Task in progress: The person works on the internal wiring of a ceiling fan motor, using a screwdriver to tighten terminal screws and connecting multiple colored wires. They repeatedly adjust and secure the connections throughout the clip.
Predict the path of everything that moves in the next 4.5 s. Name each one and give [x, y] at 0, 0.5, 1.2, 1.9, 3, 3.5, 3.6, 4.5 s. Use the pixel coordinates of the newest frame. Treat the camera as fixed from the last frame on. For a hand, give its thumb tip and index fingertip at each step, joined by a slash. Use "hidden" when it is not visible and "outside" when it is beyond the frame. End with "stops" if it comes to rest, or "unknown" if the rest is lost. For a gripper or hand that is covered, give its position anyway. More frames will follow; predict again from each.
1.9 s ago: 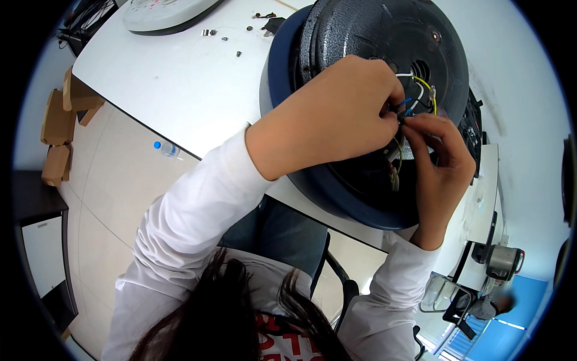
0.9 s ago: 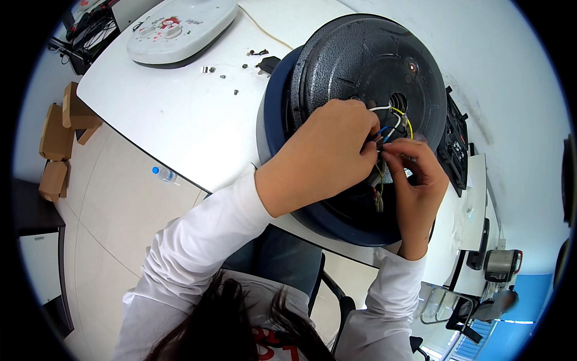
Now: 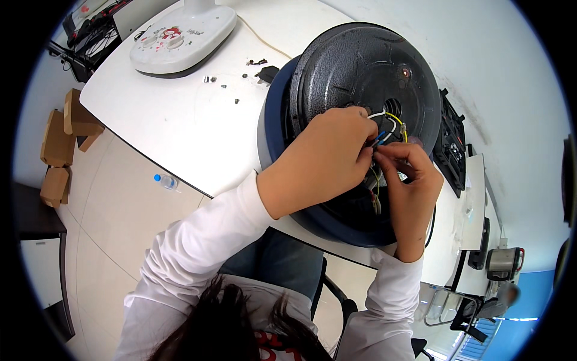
black and yellow screwdriver: hidden hidden hidden [457, 225] [421, 228] [435, 232] [436, 231] [448, 226]
right hand: [379, 156]/[384, 148] [379, 158]/[383, 147] [415, 198]/[423, 169] [446, 256]/[460, 245] [424, 264]/[440, 244] [447, 272]/[462, 246] [451, 277]/[463, 247] [459, 276]/[487, 254]

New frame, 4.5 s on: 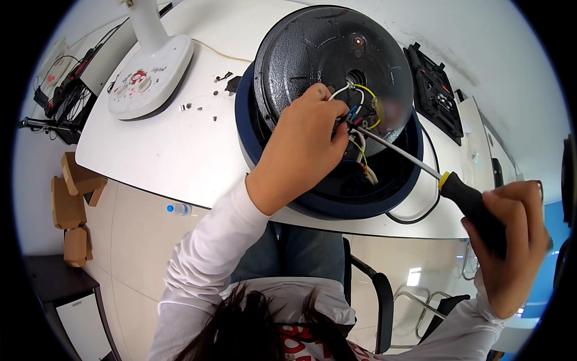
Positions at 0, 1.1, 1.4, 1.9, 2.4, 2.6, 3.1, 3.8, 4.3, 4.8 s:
black and yellow screwdriver: [442, 179] [429, 192] [432, 187] [429, 190] [431, 190] [428, 190] [425, 194] [429, 188] [434, 186] [429, 191]
right hand: [469, 227]/[489, 198] [448, 228]/[460, 205] [442, 221]/[455, 190] [450, 207]/[440, 212] [448, 224]/[458, 196] [441, 226]/[450, 200] [441, 225]/[448, 202] [445, 225]/[458, 191] [446, 224]/[464, 188] [439, 233]/[454, 200]

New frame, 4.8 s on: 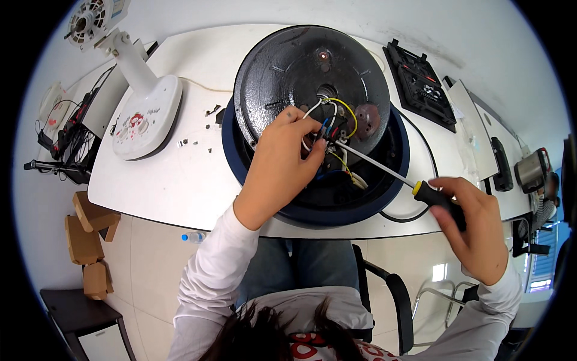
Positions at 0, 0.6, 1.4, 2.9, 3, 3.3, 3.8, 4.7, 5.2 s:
black and yellow screwdriver: [414, 186] [412, 186] [415, 180] [401, 204] [400, 202] [411, 190] [407, 194] [410, 191] [408, 190]
right hand: [432, 225]/[440, 190] [430, 222]/[440, 188] [441, 215]/[448, 187] [426, 218]/[411, 220] [422, 222]/[411, 217] [433, 223]/[438, 191] [425, 234]/[429, 199] [434, 223]/[440, 194] [433, 209]/[424, 201]

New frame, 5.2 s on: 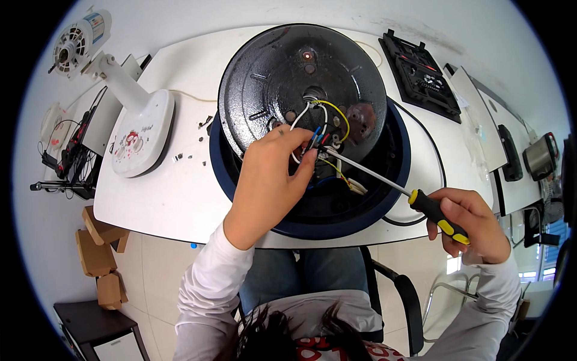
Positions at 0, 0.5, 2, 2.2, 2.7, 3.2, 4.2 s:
black and yellow screwdriver: [410, 195] [419, 186] [415, 189] [411, 196] [414, 191] [417, 193] [421, 196]
left hand: [311, 153]/[310, 140] [313, 154]/[310, 141] [303, 154]/[310, 130] [304, 154]/[311, 129] [309, 154]/[316, 132] [312, 152]/[318, 130] [315, 149]/[321, 132]
right hand: [437, 216]/[427, 206] [439, 212]/[450, 192] [445, 223]/[457, 200] [440, 238]/[449, 207] [444, 227]/[455, 201] [444, 227]/[453, 208] [436, 223]/[437, 206]

